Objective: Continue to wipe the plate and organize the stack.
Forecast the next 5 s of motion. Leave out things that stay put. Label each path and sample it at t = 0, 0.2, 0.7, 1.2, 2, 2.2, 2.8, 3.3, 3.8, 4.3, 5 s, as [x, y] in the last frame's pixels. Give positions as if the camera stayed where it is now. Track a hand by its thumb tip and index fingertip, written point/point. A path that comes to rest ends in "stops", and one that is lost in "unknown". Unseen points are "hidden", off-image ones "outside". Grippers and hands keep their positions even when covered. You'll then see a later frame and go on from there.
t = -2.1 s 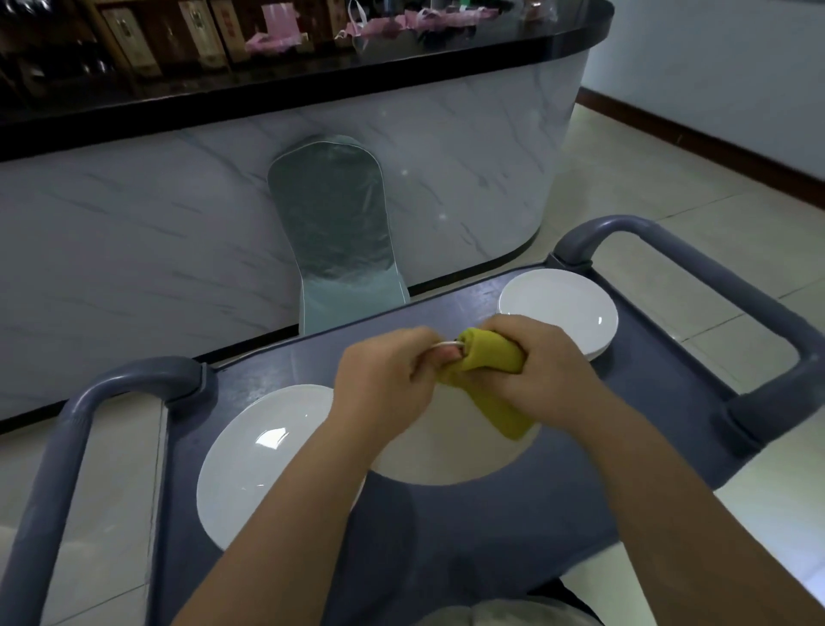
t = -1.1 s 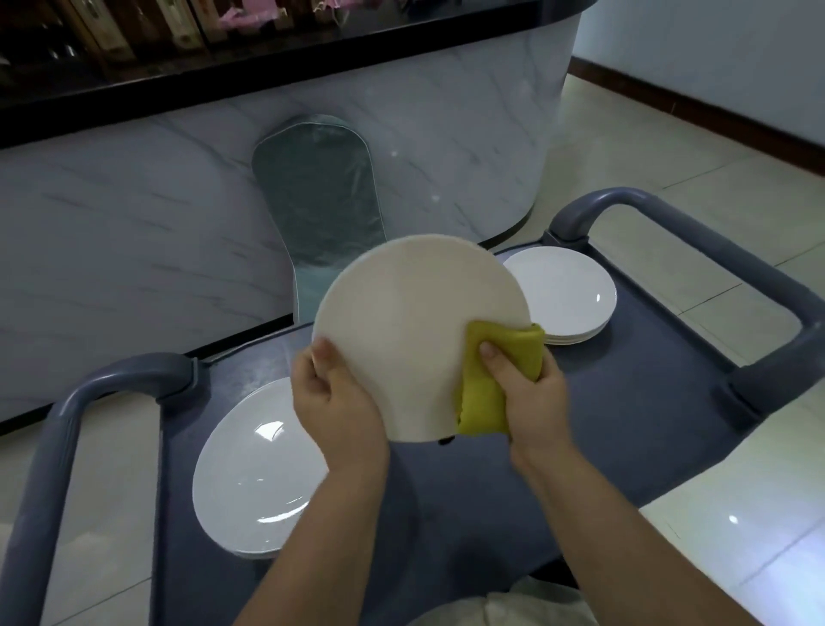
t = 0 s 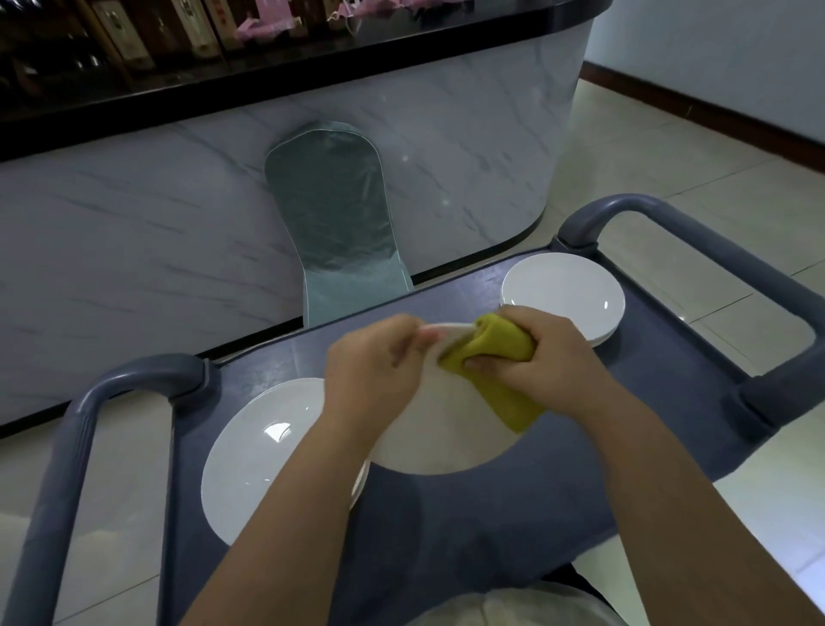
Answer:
yellow cleaning cloth: [496, 365] [513, 371] [528, 374] [618, 298] [583, 323] [602, 308] [626, 311] [575, 326] [559, 339] [519, 312] [520, 341]
white round plate: [441, 400] [446, 390] [472, 333] [560, 325] [526, 301] [540, 316] [571, 334] [511, 325] [512, 344] [514, 344] [505, 331]
left hand: [430, 318]/[423, 343] [428, 316]/[422, 342] [399, 352]/[419, 342] [518, 276]/[502, 304] [468, 347]/[494, 343] [489, 326]/[461, 336] [497, 301]/[514, 329] [456, 366]/[461, 361] [496, 344]/[493, 339] [511, 370]/[482, 348] [519, 365]/[475, 345]
right hand: [464, 362]/[479, 338] [481, 363]/[494, 340] [511, 352]/[512, 348] [585, 297]/[592, 278] [567, 299]/[565, 292] [578, 292]/[584, 280] [595, 306]/[591, 278] [555, 306]/[556, 298] [550, 342]/[547, 317] [529, 341]/[498, 276] [549, 375]/[512, 342]

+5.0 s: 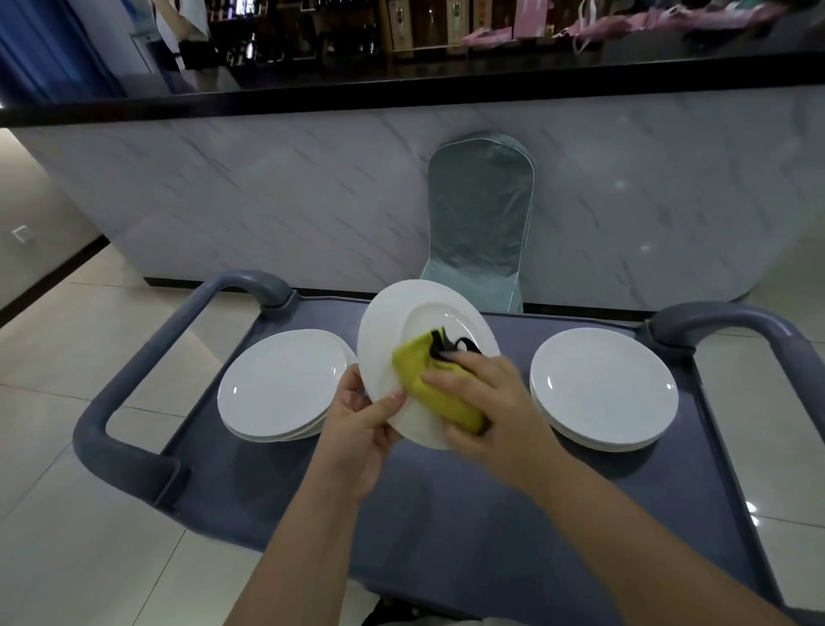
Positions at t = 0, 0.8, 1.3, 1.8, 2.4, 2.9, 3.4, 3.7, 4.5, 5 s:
yellow cleaning cloth: [436, 377] [456, 327] [386, 376] [433, 303] [528, 380] [454, 412] [485, 399] [468, 305] [392, 360] [480, 330]
white round plate: [425, 361] [445, 401] [420, 390] [445, 383] [431, 349] [444, 350] [433, 351] [478, 403] [447, 402] [417, 362]
left hand: [414, 392]/[397, 359] [428, 432]/[410, 397] [414, 419]/[394, 368] [426, 406]/[407, 377] [409, 374]/[398, 345] [423, 380]/[415, 353] [411, 380]/[406, 349] [443, 428]/[436, 379] [415, 411]/[402, 365] [380, 377]/[367, 361]
right hand: [446, 419]/[427, 373] [450, 351]/[448, 314] [396, 409]/[379, 384] [442, 328]/[426, 300] [524, 406]/[515, 374] [461, 437]/[442, 414] [486, 427]/[472, 398] [471, 331]/[457, 307] [402, 386]/[386, 368] [476, 329]/[466, 308]

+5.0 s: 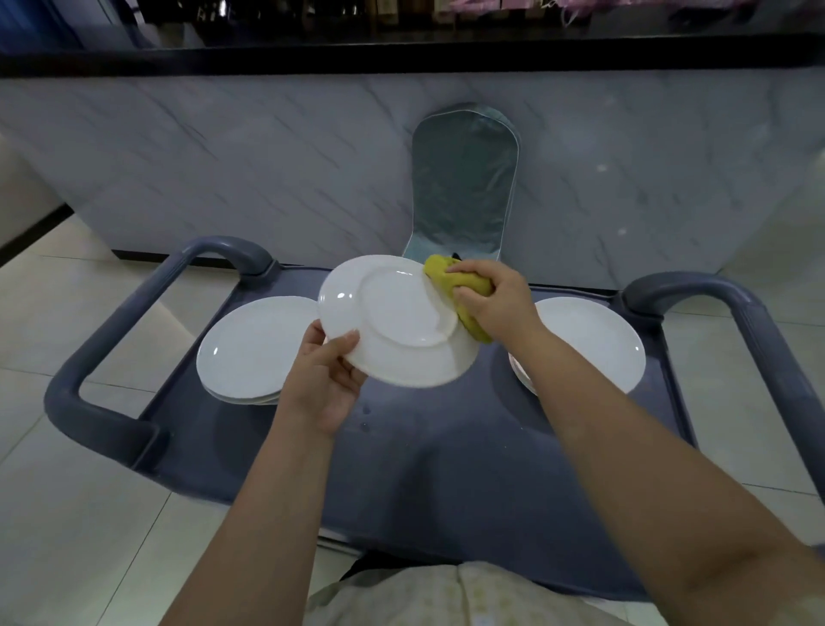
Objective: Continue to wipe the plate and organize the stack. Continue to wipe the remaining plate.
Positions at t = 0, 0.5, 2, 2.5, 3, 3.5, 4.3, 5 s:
yellow cleaning cloth: [460, 292] [485, 300] [459, 309] [529, 349] [634, 396] [621, 413] [346, 315] [276, 334]
white round plate: [398, 320] [401, 286] [447, 285] [489, 287] [580, 296] [568, 338] [540, 343] [540, 343]
left hand: [361, 335]/[348, 318] [380, 301]/[367, 284] [411, 289]/[409, 271] [459, 291]/[456, 274] [551, 319]/[595, 309] [532, 386]/[577, 377] [290, 315]/[284, 314] [216, 360]/[196, 385]
right hand: [457, 291]/[447, 270] [480, 317]/[473, 294] [452, 337]/[447, 316] [521, 370]/[521, 346] [644, 406]/[646, 378] [630, 421]/[633, 392] [344, 329]/[347, 308] [275, 350]/[274, 327]

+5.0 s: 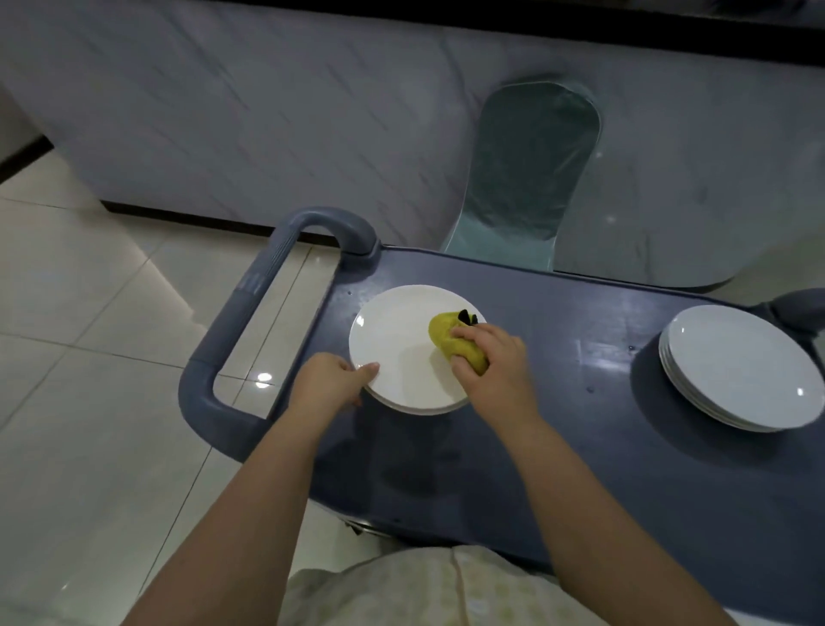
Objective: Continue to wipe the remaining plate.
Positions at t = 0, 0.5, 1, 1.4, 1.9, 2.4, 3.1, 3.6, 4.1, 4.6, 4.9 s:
yellow cleaning cloth: [456, 338] [468, 341] [516, 332] [516, 321] [491, 359] [578, 355] [534, 378] [582, 357] [618, 324] [636, 293] [616, 302]
white round plate: [418, 346] [419, 340] [420, 305] [407, 303] [452, 334] [527, 340] [523, 328] [527, 332] [539, 330] [517, 345] [536, 351]
left hand: [373, 363]/[356, 392] [368, 350]/[359, 374] [393, 284]/[373, 267] [351, 285]/[359, 261] [411, 367]/[413, 308] [485, 373]/[496, 311] [491, 363]/[500, 296] [497, 368]/[506, 301] [505, 359]/[519, 296] [532, 272]/[544, 276] [582, 275]/[576, 283]
right hand: [457, 358]/[453, 330] [467, 367]/[471, 327] [508, 344]/[526, 313] [508, 328]/[527, 295] [500, 394]/[483, 353] [574, 376]/[578, 343] [533, 412]/[528, 378] [578, 383]/[578, 348] [608, 347]/[612, 315] [640, 319]/[641, 273] [597, 329]/[612, 256]

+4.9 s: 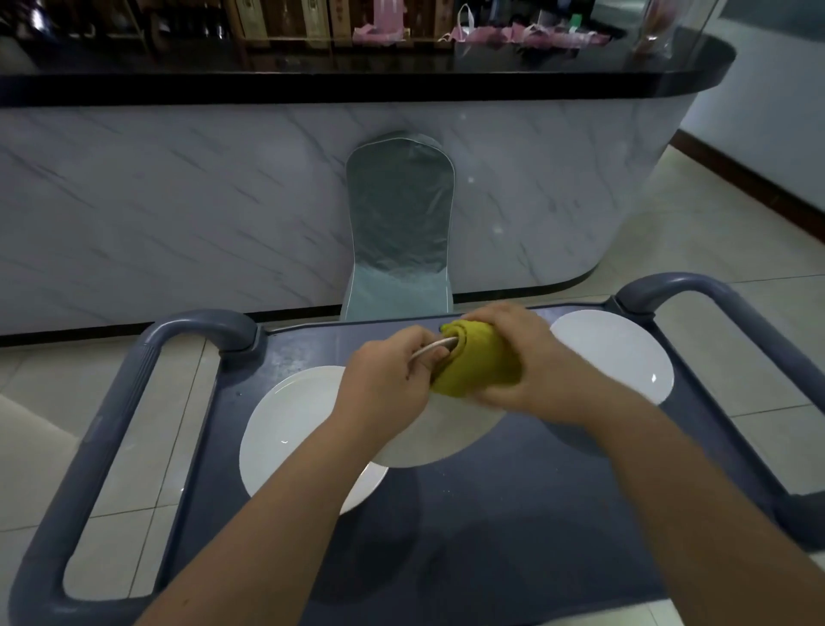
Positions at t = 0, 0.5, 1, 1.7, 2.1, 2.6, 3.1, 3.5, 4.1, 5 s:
yellow cleaning cloth: [474, 359] [507, 357] [557, 369] [549, 396] [558, 367] [534, 366] [545, 381] [606, 346] [651, 355] [618, 410]
white round plate: [438, 403] [457, 391] [480, 367] [479, 388] [484, 381] [470, 380] [486, 335] [544, 370] [604, 385] [554, 390]
left hand: [437, 345]/[437, 349] [454, 331]/[446, 344] [438, 301]/[427, 325] [442, 314]/[441, 316] [469, 295]/[461, 325] [455, 315]/[449, 334] [405, 332]/[419, 340] [529, 306]/[514, 330] [626, 318]/[569, 339] [494, 398]/[489, 400]
right hand: [466, 389]/[460, 317] [483, 356]/[495, 327] [530, 346]/[545, 325] [529, 368]/[540, 356] [530, 348]/[543, 331] [503, 359]/[517, 340] [536, 347]/[546, 341] [572, 343]/[579, 318] [621, 359]/[625, 335] [601, 382]/[608, 372]

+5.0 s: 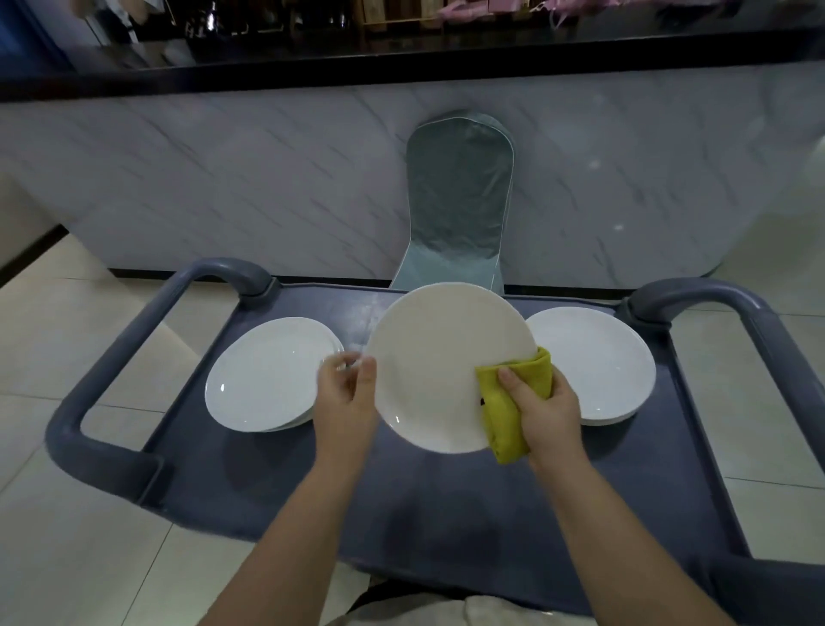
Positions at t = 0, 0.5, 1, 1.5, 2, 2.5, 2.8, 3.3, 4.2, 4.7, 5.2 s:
yellow cleaning cloth: [511, 400] [518, 385] [528, 373] [562, 373] [530, 396] [468, 362] [510, 318] [473, 355] [454, 353] [450, 264] [482, 364]
white round plate: [450, 367] [464, 418] [470, 401] [497, 351] [444, 366] [459, 362] [483, 366] [474, 344] [484, 372] [473, 353] [457, 330]
left hand: [369, 357]/[369, 359] [479, 352]/[459, 364] [468, 336]/[457, 339] [406, 377]/[430, 393] [420, 376]/[422, 363] [429, 387]/[423, 356] [458, 408]/[444, 371] [459, 387]/[433, 354] [471, 408]/[449, 358] [450, 381]/[433, 344] [439, 357]/[425, 338]
right hand: [500, 369]/[512, 361] [494, 385]/[509, 368] [499, 370]/[514, 349] [542, 354]/[555, 352] [521, 394]/[524, 371] [465, 394]/[466, 338] [500, 343]/[508, 303] [477, 389]/[467, 355] [466, 389]/[446, 361] [459, 295]/[444, 263] [482, 401]/[470, 366]

